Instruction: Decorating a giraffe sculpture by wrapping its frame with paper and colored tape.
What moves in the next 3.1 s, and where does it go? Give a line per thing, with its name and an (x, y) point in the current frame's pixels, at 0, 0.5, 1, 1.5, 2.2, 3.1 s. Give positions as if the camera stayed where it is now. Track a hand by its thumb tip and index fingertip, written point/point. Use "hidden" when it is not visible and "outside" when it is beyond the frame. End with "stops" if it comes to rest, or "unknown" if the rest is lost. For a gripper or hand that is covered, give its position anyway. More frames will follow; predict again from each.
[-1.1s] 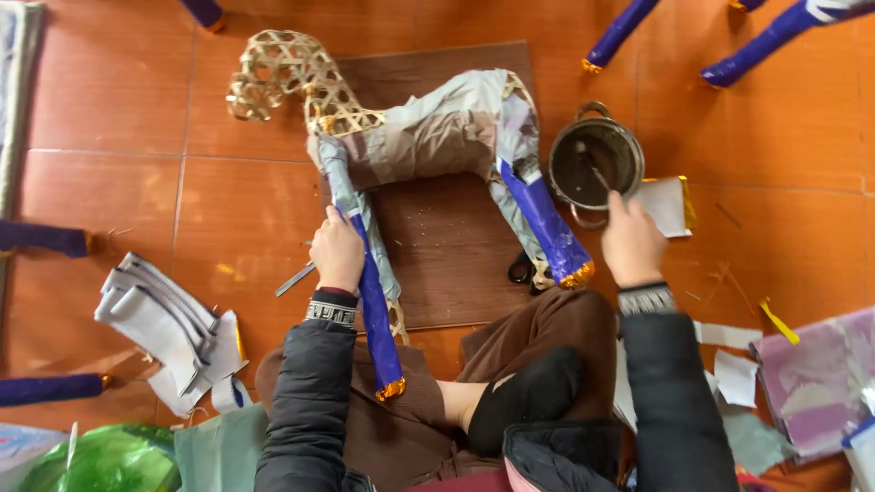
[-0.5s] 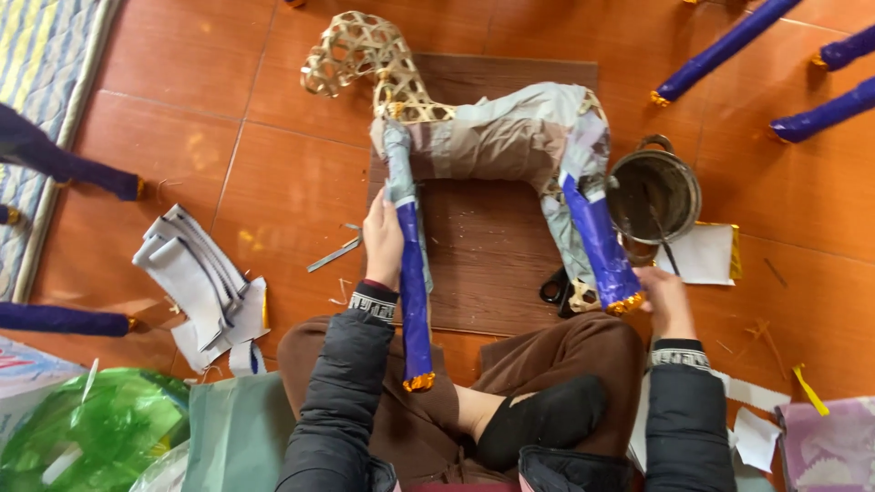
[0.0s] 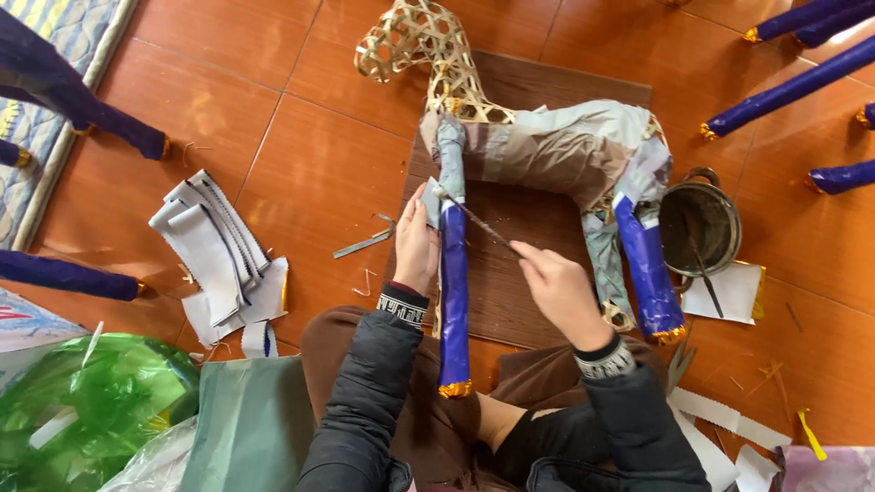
thin glue stick applicator: (485, 228) (474, 214) (587, 245) (701, 276) stops
left hand: (416, 201)/(422, 183) (392, 201)/(428, 185) (412, 203)/(450, 184) (412, 203)/(457, 182) (468, 215)/(470, 208) (467, 212)/(457, 204)
right hand: (526, 262)/(511, 245) (511, 244)/(498, 229) (753, 296)/(749, 275) (462, 202)/(472, 204) (470, 191)/(481, 202) (510, 215)/(514, 200)

